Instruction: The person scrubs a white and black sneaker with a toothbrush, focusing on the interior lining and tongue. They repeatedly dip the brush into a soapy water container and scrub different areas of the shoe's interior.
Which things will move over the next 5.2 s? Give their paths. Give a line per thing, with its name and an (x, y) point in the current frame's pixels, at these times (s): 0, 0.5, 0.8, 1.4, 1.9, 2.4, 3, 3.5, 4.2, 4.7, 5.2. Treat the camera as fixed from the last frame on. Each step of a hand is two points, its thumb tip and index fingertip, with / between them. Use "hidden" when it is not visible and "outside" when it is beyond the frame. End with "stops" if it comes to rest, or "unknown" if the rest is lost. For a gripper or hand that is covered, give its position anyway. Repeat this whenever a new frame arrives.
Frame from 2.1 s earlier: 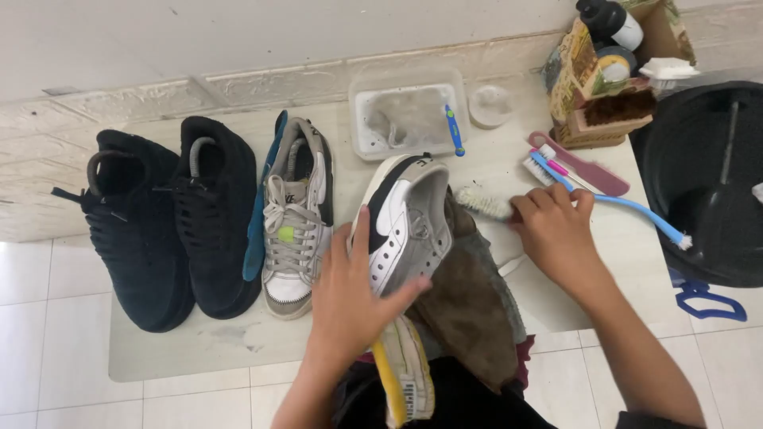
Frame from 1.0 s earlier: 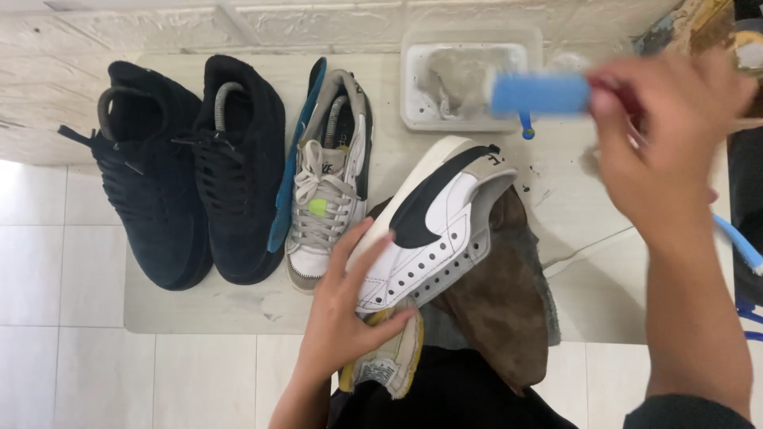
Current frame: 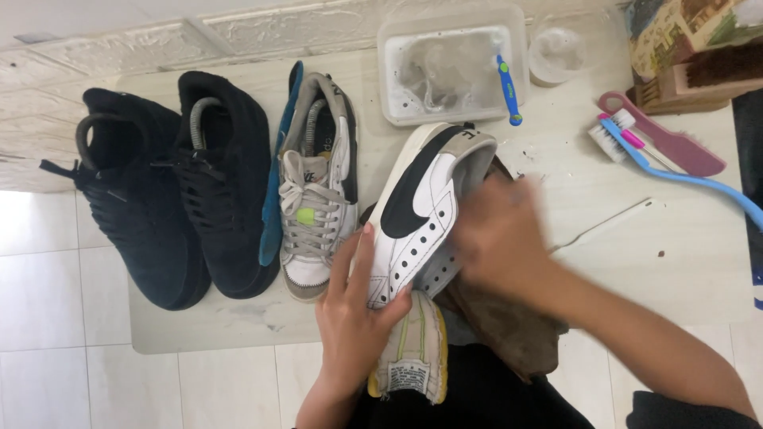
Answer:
unlaced white and black sneaker: (417, 226) (426, 223) (435, 222) (445, 226) (450, 225) (450, 224) (444, 227) (439, 230) (434, 229) (434, 229) (428, 229)
red and blue scrub brush: (459, 238) (483, 216) (486, 223) (485, 242) (478, 248) (471, 254) (551, 162) (650, 47) (599, 33) (624, 70) (453, 269)
left hand: (406, 277)/(370, 231) (426, 289)/(381, 238) (435, 292)/(387, 236) (440, 294)/(393, 241) (451, 289)/(398, 239) (444, 288)/(413, 237) (452, 337)/(464, 328) (454, 329)/(442, 305) (443, 314)/(450, 265) (439, 310)/(448, 262) (437, 306)/(445, 258)
right hand: (469, 243)/(465, 234) (475, 206)/(491, 207) (493, 196)/(508, 208) (496, 215)/(517, 228) (462, 256)/(469, 275) (477, 218)/(491, 236) (468, 230)/(489, 258) (625, 20)/(690, 32) (593, 13)/(621, 24) (626, 46)/(653, 84) (425, 247)/(461, 256)

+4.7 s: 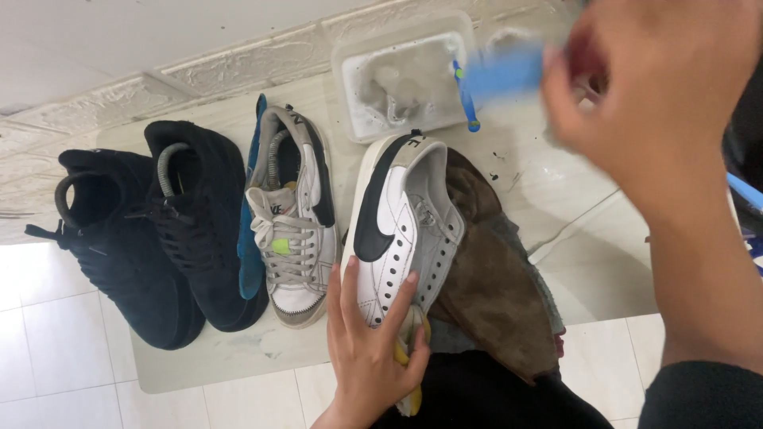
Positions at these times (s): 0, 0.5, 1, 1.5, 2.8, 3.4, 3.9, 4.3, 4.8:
red and blue scrub brush: (560, 67) (426, 281) (432, 262) (434, 211) hidden (439, 238) (603, 163) (560, 171) (530, 169)
left hand: (415, 324)/(414, 277) (412, 320)/(411, 273) (436, 316)/(416, 275) (441, 315)/(419, 276) (438, 310)/(417, 274) (441, 308)/(424, 273) stops
right hand: (559, 43)/(589, 78) (396, 262)/(434, 266) (445, 233)/(448, 247) (455, 182)/(453, 201) (438, 241)/(445, 260) (461, 223)/(469, 232) (611, 134)/(631, 165) (583, 197)/(582, 186) (594, 211)/(584, 215)

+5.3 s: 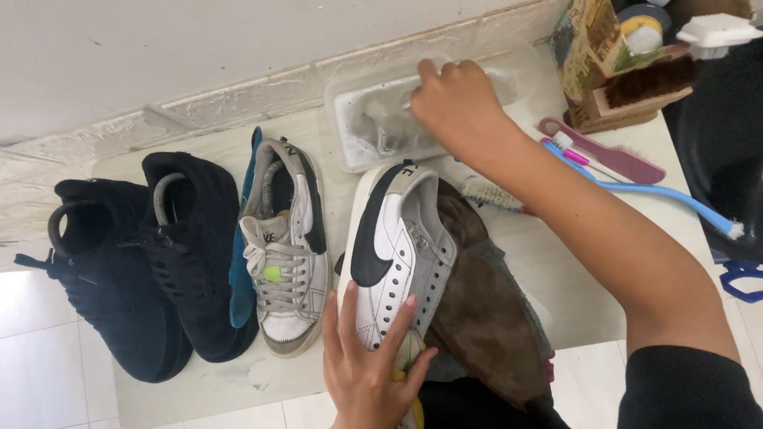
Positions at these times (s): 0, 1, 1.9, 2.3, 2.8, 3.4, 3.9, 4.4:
unlaced white and black sneaker: (393, 268) (387, 263) (379, 261) (375, 259) (385, 261) stops
white toothbrush: (420, 106) (414, 175) (392, 219) (385, 233) (381, 233) (387, 268) (375, 271) (385, 241)
left hand: (432, 339)/(412, 300) (426, 331)/(404, 297) (423, 328)/(401, 296) (420, 337)/(396, 295) (389, 342)/(388, 343) (386, 335)/(387, 337) (380, 335)/(381, 336) (380, 339)/(385, 342)
right hand: (450, 107)/(440, 108) (488, 190)/(488, 204) (440, 272)/(427, 281) (459, 255)/(446, 259) (461, 269)/(453, 287) (432, 306)/(445, 319) (421, 313)/(438, 322) (462, 266)/(444, 277)

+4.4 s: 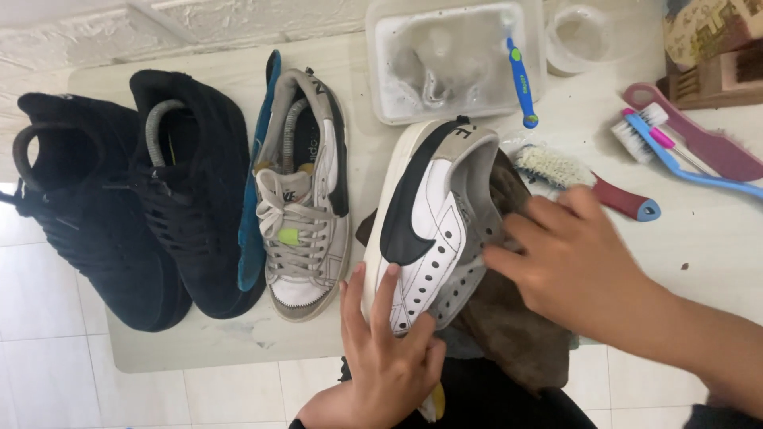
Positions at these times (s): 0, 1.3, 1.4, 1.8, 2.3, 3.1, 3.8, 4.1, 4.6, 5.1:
white toothbrush: (498, 251) (496, 185) (496, 180) (580, 144) (530, 24) (482, 197) (485, 189) (497, 179) (486, 194) (475, 234)
left hand: (418, 329)/(422, 331) (449, 324)/(430, 286) (447, 325)/(433, 292) (447, 328)/(435, 297) (451, 329)/(421, 303) (456, 330)/(418, 304) (454, 329)/(424, 309) (452, 328)/(425, 306) (452, 328)/(421, 306) (455, 328)/(429, 307)
right hand: (521, 255)/(498, 265) (457, 239)/(446, 243) (479, 224)/(472, 229) (572, 121)/(616, 133) (565, 38)/(543, 20) (464, 217)/(466, 229) (476, 227)/(474, 236) (478, 220)/(482, 234) (461, 218)/(441, 222) (446, 247)/(430, 243)

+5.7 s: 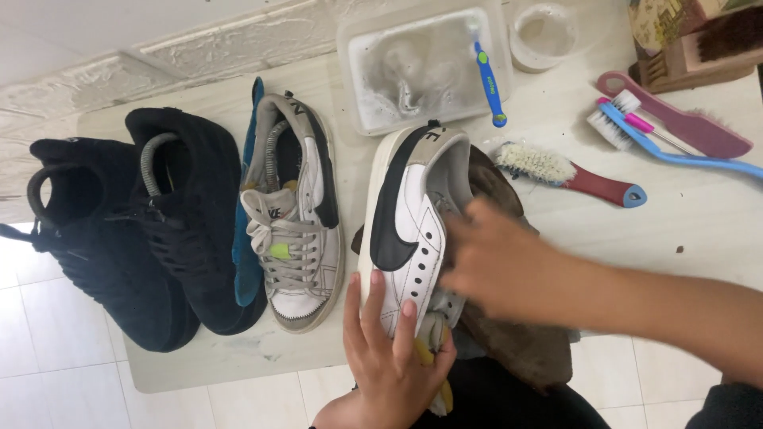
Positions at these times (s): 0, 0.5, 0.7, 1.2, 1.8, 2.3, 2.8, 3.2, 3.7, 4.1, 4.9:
unlaced white and black sneaker: (414, 244) (417, 246) (417, 247) (422, 246) (410, 256) (401, 257) (409, 248) (410, 247) (411, 245) (409, 243) (414, 239)
white toothbrush: (460, 226) (467, 236) (492, 203) (490, 196) (487, 185) (492, 189) (484, 193) (478, 195) (476, 192) (490, 197) (479, 211)
left hand: (443, 322)/(408, 303) (444, 323)/(412, 304) (445, 325)/(408, 304) (446, 325)/(407, 307) (449, 335)/(364, 270) (401, 313)/(371, 259) (406, 307)/(392, 254) (399, 303)/(392, 253) (406, 303)/(394, 251) (396, 300)/(389, 249) (414, 302)/(393, 249)
right hand: (485, 285)/(469, 279) (485, 289)/(472, 286) (497, 248)/(480, 253) (474, 224)/(475, 235) (466, 193)/(467, 223) (433, 231)/(451, 222) (449, 230)/(450, 229) (455, 227)/(443, 231) (456, 232)/(461, 248) (458, 222)/(455, 230) (471, 278)/(458, 266)

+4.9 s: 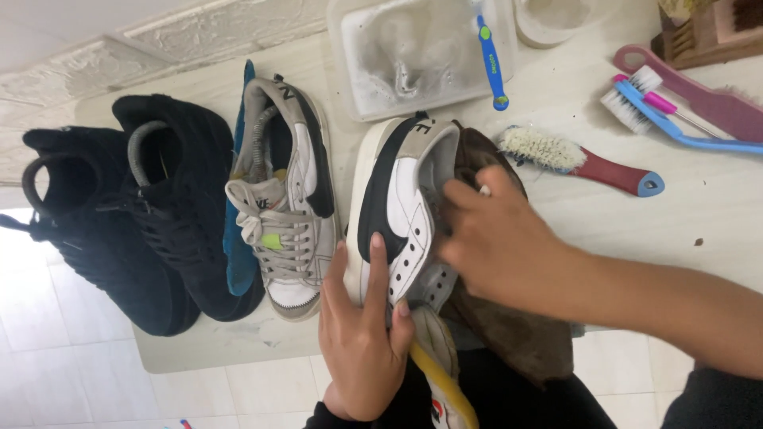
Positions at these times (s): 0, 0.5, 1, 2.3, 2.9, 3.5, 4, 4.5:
unlaced white and black sneaker: (401, 234) (397, 234) (398, 235) (391, 254) (392, 251) (393, 271) (385, 303) (382, 296)
white toothbrush: (477, 201) (471, 203) (443, 228) (484, 157) (499, 95) (516, 22) (503, 128) (459, 281)
left hand: (398, 300)/(380, 244) (396, 297)/(378, 241) (394, 297)/(377, 241) (384, 301)/(362, 248) (390, 301)/(366, 247) (420, 287)/(355, 235) (400, 299)/(364, 233) (404, 302)/(369, 226)
right hand: (466, 272)/(453, 259) (465, 247)/(439, 246) (455, 250)/(442, 245) (454, 203)/(444, 205) (445, 208)/(434, 210) (538, 32)/(533, 11) (576, 168)/(499, 116) (487, 299)/(447, 271)

